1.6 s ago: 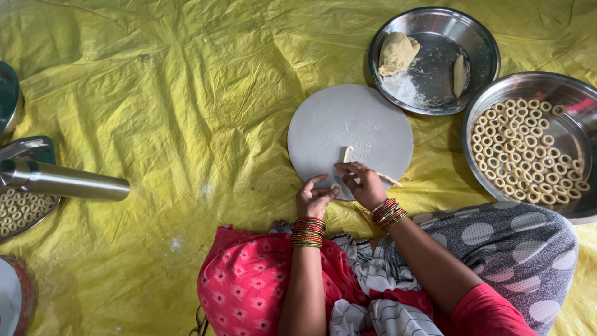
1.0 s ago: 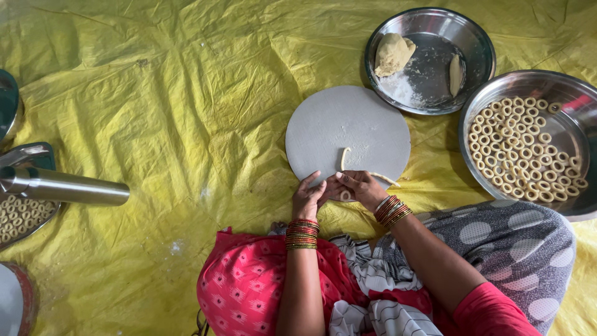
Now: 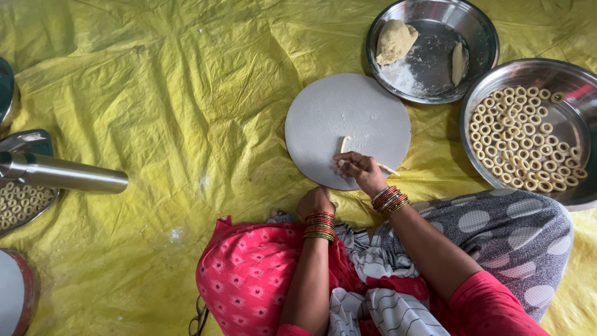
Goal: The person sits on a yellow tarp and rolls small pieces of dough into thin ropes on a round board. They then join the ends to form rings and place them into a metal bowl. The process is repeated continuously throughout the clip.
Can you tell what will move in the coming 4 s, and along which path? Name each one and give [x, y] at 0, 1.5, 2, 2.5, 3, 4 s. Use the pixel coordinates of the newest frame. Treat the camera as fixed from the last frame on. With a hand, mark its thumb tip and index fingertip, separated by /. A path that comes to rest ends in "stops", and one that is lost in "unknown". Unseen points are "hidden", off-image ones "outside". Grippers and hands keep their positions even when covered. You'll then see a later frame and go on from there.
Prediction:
dough ring: [334, 204] [335, 172] [333, 172] [331, 172] [333, 174] [365, 147]
left hand: [333, 202]/[325, 199] [330, 172]/[324, 165] [328, 174]/[319, 163] [328, 172]/[319, 162] [329, 173]/[319, 163] [328, 167]/[319, 157]
right hand: [343, 164]/[335, 158] [339, 174]/[331, 166] [341, 171]/[334, 167] [342, 166]/[335, 167] [341, 167]/[336, 170] [378, 147]/[367, 143]

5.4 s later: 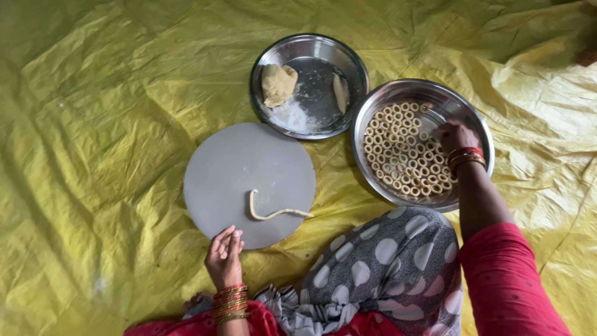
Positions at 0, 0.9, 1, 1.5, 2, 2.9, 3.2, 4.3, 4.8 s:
thin dough rope: [268, 217] [263, 223] [263, 216] [272, 233] [271, 234] [256, 228] [257, 228] [257, 234] [256, 235]
left hand: [237, 234]/[232, 229] [236, 243]/[229, 232] [236, 244]/[229, 230] [259, 238]/[256, 226] [262, 243]/[256, 228] [250, 245]/[240, 231] [245, 243]/[235, 231] [248, 244]/[238, 231] [248, 244]/[242, 231]
right hand: [444, 130]/[436, 125] [258, 219]/[263, 209] [261, 221]/[263, 215] [268, 228]/[264, 225] [265, 227]/[261, 226] [260, 233]/[254, 227] [261, 236]/[255, 225] [260, 236]/[254, 233] [263, 234]/[256, 233]

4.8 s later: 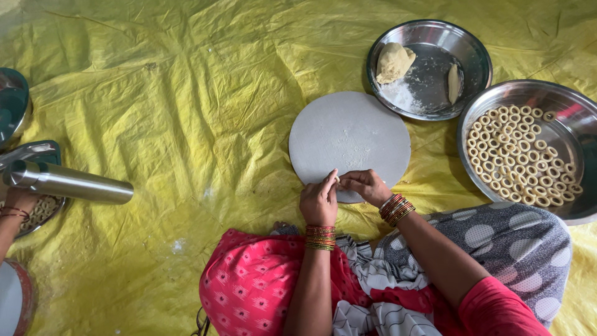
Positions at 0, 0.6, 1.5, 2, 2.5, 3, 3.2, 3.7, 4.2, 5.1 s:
left hand: [335, 183]/[335, 168] [333, 185]/[337, 168] [325, 182]/[311, 171] [332, 185]/[321, 170] [329, 183]/[320, 171] [332, 184]/[320, 171] [331, 185]/[318, 169] [333, 186]/[318, 170] [331, 183]/[323, 170] [324, 177]/[316, 168]
right hand: [345, 183]/[338, 181] [344, 187]/[337, 183] [345, 178]/[339, 162] [341, 180]/[334, 177] [342, 180]/[336, 177] [342, 181]/[337, 177] [341, 183]/[336, 178] [340, 182]/[335, 177] [345, 179]/[342, 174] [562, 126]/[572, 126]

